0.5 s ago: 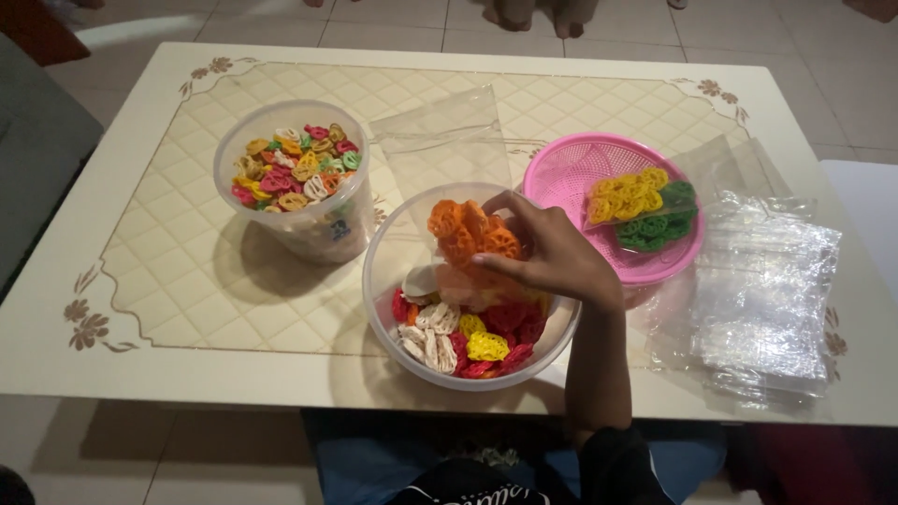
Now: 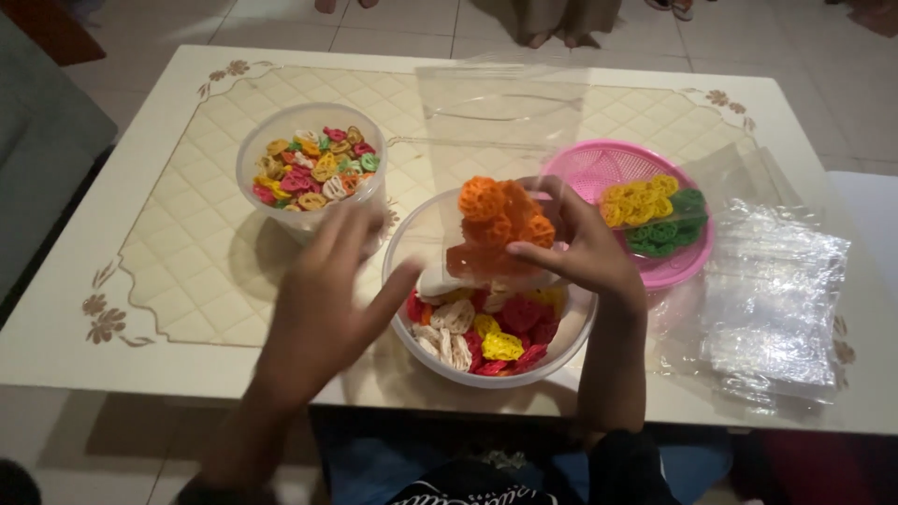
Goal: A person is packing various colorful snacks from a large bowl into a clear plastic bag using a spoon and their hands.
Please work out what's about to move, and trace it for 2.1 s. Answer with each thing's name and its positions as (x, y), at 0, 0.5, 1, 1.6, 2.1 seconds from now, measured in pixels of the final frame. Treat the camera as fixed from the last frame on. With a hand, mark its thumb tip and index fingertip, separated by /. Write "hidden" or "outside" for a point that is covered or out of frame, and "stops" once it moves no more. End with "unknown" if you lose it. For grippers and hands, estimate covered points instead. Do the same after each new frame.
clear plastic bag of orange snacks: (502, 208) (510, 211) (513, 210) (493, 216) (497, 225)
left hand: (428, 274)/(387, 243) (499, 267)/(487, 226) (494, 235)/(475, 242) (488, 265)/(489, 231) (490, 251)/(482, 253)
right hand: (508, 251)/(513, 187) (498, 272)/(508, 247) (505, 268)/(546, 281) (511, 264)/(528, 260) (493, 281)/(513, 260)

